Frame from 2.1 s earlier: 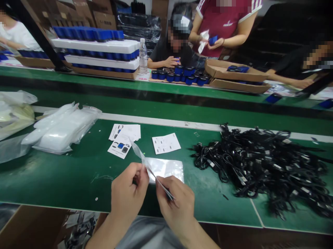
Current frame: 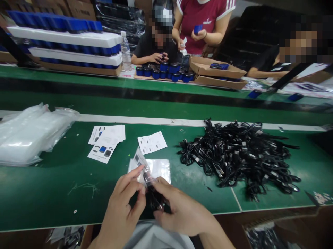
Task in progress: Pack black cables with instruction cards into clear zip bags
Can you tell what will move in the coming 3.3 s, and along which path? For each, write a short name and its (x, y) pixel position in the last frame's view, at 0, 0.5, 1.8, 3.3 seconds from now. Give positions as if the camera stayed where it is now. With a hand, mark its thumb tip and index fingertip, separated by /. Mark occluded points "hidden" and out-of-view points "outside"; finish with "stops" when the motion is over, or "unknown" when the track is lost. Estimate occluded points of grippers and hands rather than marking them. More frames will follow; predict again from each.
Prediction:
clear zip bag: (142, 169) (139, 178) (143, 191) (145, 196)
printed instruction card: (140, 165) (136, 175) (141, 191) (144, 197)
coiled black cable: (153, 194) (144, 184) (143, 193) (145, 200)
left hand: (140, 189)/(144, 194) (143, 196)/(147, 201) (143, 188)/(140, 193) (137, 188)/(139, 192)
right hand: (155, 210)/(143, 197) (154, 186)/(148, 193) (156, 186)/(155, 188) (153, 188)/(151, 193)

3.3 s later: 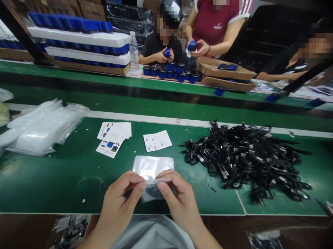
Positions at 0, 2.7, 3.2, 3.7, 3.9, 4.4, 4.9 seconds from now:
clear zip bag: hidden (155, 167) (155, 166) (152, 169) (151, 170) (147, 185) (143, 193)

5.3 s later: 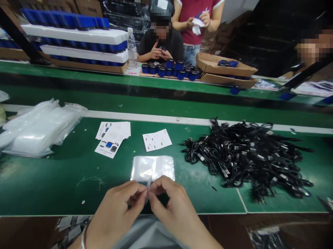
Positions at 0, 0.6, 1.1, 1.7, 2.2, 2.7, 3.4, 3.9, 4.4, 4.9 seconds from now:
clear zip bag: (147, 187) (146, 183) (142, 174) (142, 172) (143, 176) (146, 176) stops
coiled black cable: hidden (192, 154) (193, 153) (188, 176) (162, 186) (179, 151) hidden hidden hidden hidden
left hand: (145, 192)/(146, 200) (144, 190)/(144, 202) (147, 183)/(144, 193) (147, 179)/(143, 189) (148, 182)/(144, 192) (146, 183)/(142, 194) (143, 185)/(140, 195) stops
right hand: (153, 196)/(148, 192) (170, 180)/(166, 188) (197, 151)/(191, 151) (188, 172)/(184, 176) (171, 181)/(170, 196) (179, 152)/(180, 145) (146, 151)/(151, 136) (149, 147)/(151, 139) (153, 143)/(154, 143) (154, 142)/(160, 143)

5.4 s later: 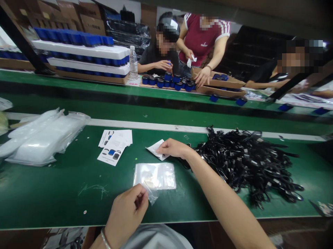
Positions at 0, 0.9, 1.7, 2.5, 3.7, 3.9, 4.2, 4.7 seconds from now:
clear zip bag: (147, 187) (128, 161) (120, 155) (139, 162) (126, 166) (130, 166) (139, 164) (142, 170)
printed instruction card: (157, 149) (146, 175) (139, 187) (152, 185) (159, 186) (154, 186) (154, 189) (154, 192)
small stack of white instruction cards: (161, 151) (154, 144) stops
left hand: (146, 192)/(143, 204) (129, 165)/(132, 169) (119, 166)/(120, 170) (137, 173)/(136, 180) (137, 176)/(136, 181) (139, 177)/(137, 185) (144, 179)/(143, 186) (146, 184)/(146, 190)
right hand: (155, 153)/(159, 155) (156, 181)/(152, 186) (141, 197)/(139, 189) (158, 190)/(154, 193) (160, 185)/(167, 196) (155, 187)/(160, 198) (155, 189)/(158, 199) (157, 188)/(160, 198)

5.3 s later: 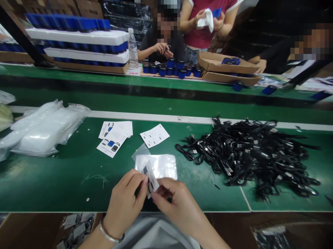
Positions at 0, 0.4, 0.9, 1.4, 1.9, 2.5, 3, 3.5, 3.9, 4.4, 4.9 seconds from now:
clear zip bag: (143, 163) (139, 179) (143, 163) (144, 160) (146, 161) (148, 167) (154, 177) (154, 191) (156, 196) (159, 189) (161, 192)
coiled black cable: (184, 152) (184, 152) (183, 153) (183, 157) (157, 175) (159, 176) (152, 175) (150, 193) (156, 199) (159, 192) (161, 199)
printed instruction card: (150, 178) (135, 179) (142, 163) (143, 160) (145, 160) (146, 162) (148, 170) (150, 190) (155, 196) (159, 190) (161, 195)
left hand: (145, 180)/(147, 185) (153, 195)/(155, 203) (154, 175)/(152, 181) (153, 175)/(153, 179) (151, 178)/(153, 179) (153, 184)/(157, 187) (160, 197)/(161, 194) (155, 184)/(152, 188) (147, 179)/(149, 180) (150, 181)/(152, 185) (156, 185)/(159, 186)
right hand: (155, 192)/(152, 196) (152, 179)/(151, 183) (187, 153)/(187, 155) (182, 161)/(179, 160) (164, 183)/(156, 173) (163, 185)/(155, 179) (161, 184)/(165, 191) (166, 192)/(163, 184) (171, 184)/(170, 196) (170, 181)/(169, 189) (160, 183)/(160, 183)

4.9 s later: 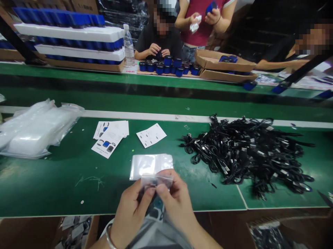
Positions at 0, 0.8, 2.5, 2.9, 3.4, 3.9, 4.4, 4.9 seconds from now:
clear zip bag: hidden hidden (148, 173) (150, 167) (150, 167) (136, 176) (129, 197) (130, 198)
left hand: (152, 186)/(155, 187) (146, 185)/(149, 191) (98, 217)/(96, 216) (153, 177)/(154, 165) (138, 171)/(148, 169) (134, 182)/(144, 179) (137, 210)/(142, 197) (137, 207)/(143, 206)
right hand: (156, 184)/(156, 184) (158, 184)/(154, 192) (162, 242)/(152, 239) (166, 183)/(159, 175) (166, 181)/(159, 177) (165, 180)/(163, 191) (138, 202)/(144, 205) (139, 208)/(135, 214)

